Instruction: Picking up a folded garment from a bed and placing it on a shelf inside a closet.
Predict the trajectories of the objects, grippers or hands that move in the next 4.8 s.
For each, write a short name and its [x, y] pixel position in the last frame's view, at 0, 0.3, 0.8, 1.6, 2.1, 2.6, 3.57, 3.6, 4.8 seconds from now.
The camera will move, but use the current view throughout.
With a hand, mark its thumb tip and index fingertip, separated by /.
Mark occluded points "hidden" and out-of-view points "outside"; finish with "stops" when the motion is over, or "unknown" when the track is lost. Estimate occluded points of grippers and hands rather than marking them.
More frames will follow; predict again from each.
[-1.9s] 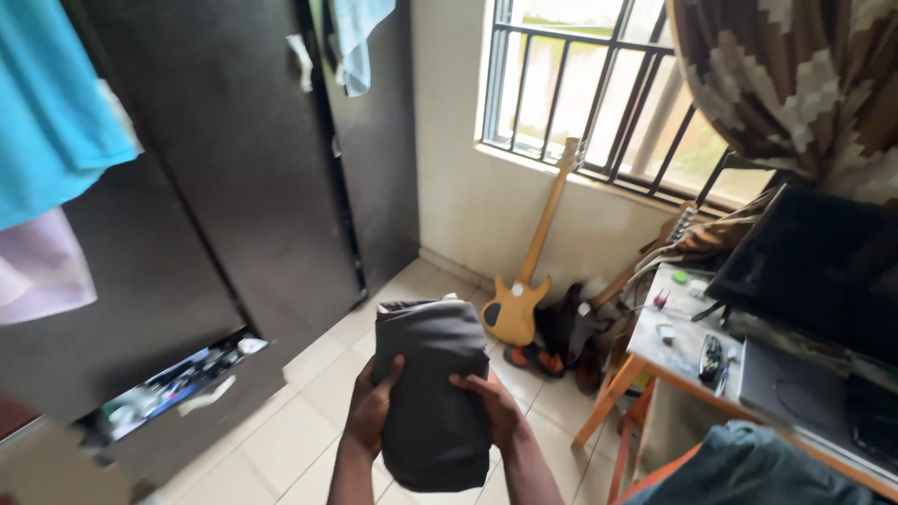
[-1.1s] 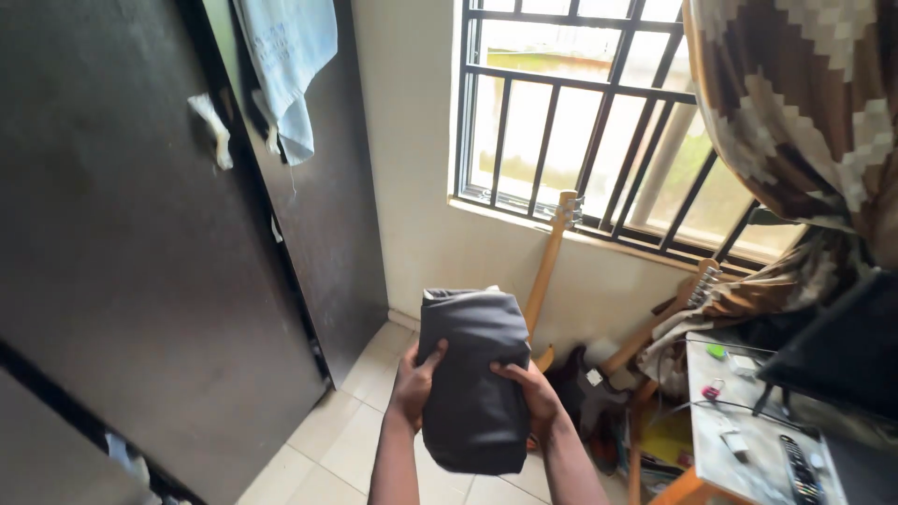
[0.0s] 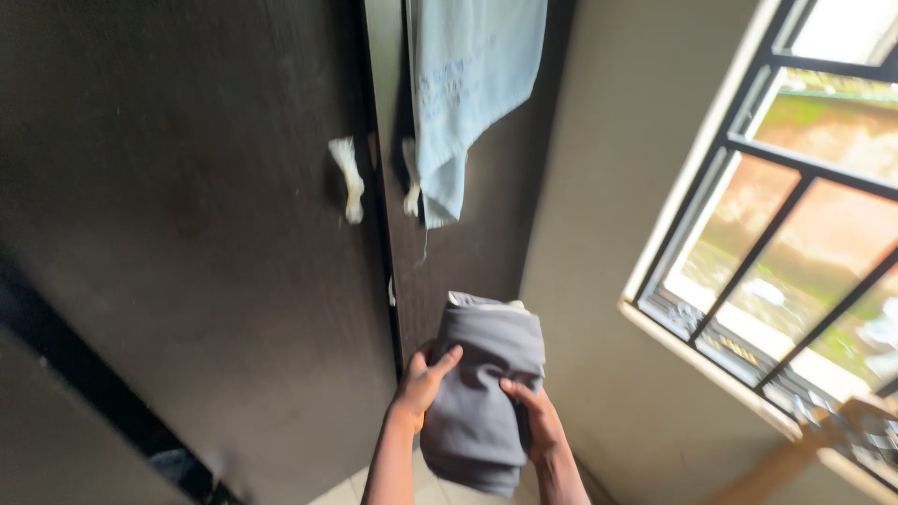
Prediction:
folded gray garment: [484, 391] [493, 328] [507, 299] [510, 290] [499, 301] [494, 352] [483, 427] [482, 428] [411, 327]
dark wooden wardrobe door: [210, 245] [210, 245] [210, 245] [203, 248] [202, 273] [226, 293] outside stops
left hand: [458, 344]/[457, 338] [443, 283]/[445, 289] [385, 203]/[379, 200] [345, 201]/[328, 191] [342, 216]/[318, 208] [306, 288]/[296, 287] outside/[261, 484] outside/[269, 476] [293, 330]/[329, 324]
right hand: [505, 383]/[498, 361] [514, 321]/[505, 312] [525, 287]/[514, 285] [529, 285]/[517, 287] [518, 290]/[502, 295] [509, 331]/[489, 332] [499, 396]/[476, 399] [500, 398]/[477, 401] [430, 304]/[410, 314]

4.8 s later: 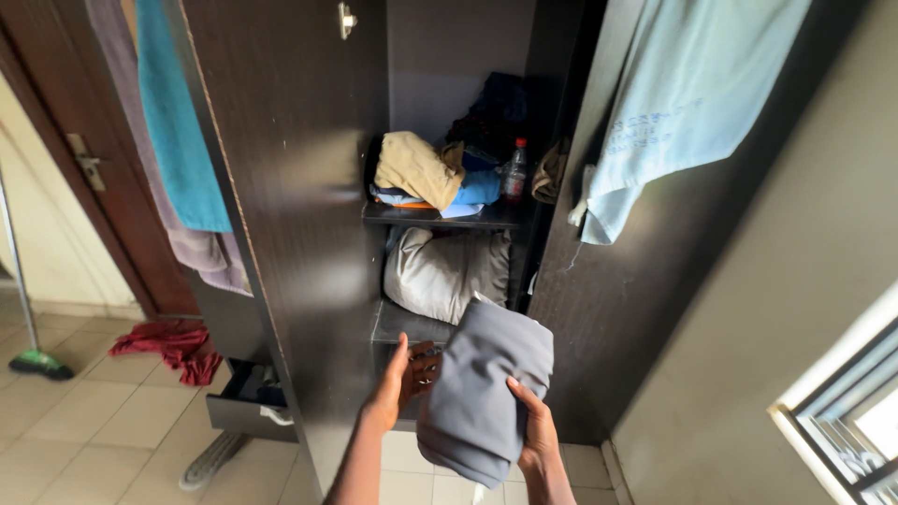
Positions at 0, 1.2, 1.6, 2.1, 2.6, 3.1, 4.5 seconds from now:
folded gray garment: [485, 390] [432, 199] [424, 170] [424, 174] [416, 146] stops
stack of folded clothes with yellow top: [418, 174] [418, 174] [418, 174] [418, 174] [418, 174] [418, 174] [367, 119]
left hand: [399, 336]/[431, 344] [413, 190]/[408, 179] [408, 154]/[393, 143] [410, 165]/[401, 155] [406, 177]/[391, 161] [406, 191]/[392, 179] [393, 191]/[395, 171]
right hand: [511, 382]/[495, 377] [443, 188]/[443, 184] [441, 160]/[451, 156] [440, 176]/[444, 172] [438, 184]/[441, 177] [453, 190]/[456, 179] [419, 199]/[404, 179]

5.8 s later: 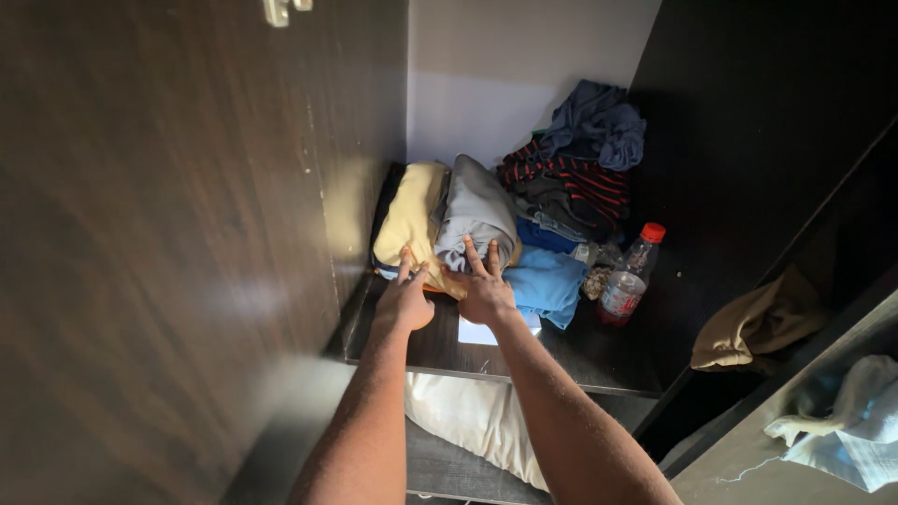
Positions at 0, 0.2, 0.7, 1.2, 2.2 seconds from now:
folded gray garment: [476, 215] [492, 226] [491, 237] stops
stack of folded clothes with yellow top: [411, 224] [421, 239] [404, 255] stops
left hand: [428, 306]/[426, 264] [435, 322]/[432, 278] [446, 339]/[440, 297] [467, 351]/[457, 309] [451, 379]/[426, 344]
right hand: [467, 307]/[442, 273] [473, 319]/[456, 283] [517, 335]/[499, 313] [545, 365]/[531, 337] [547, 365]/[539, 339]

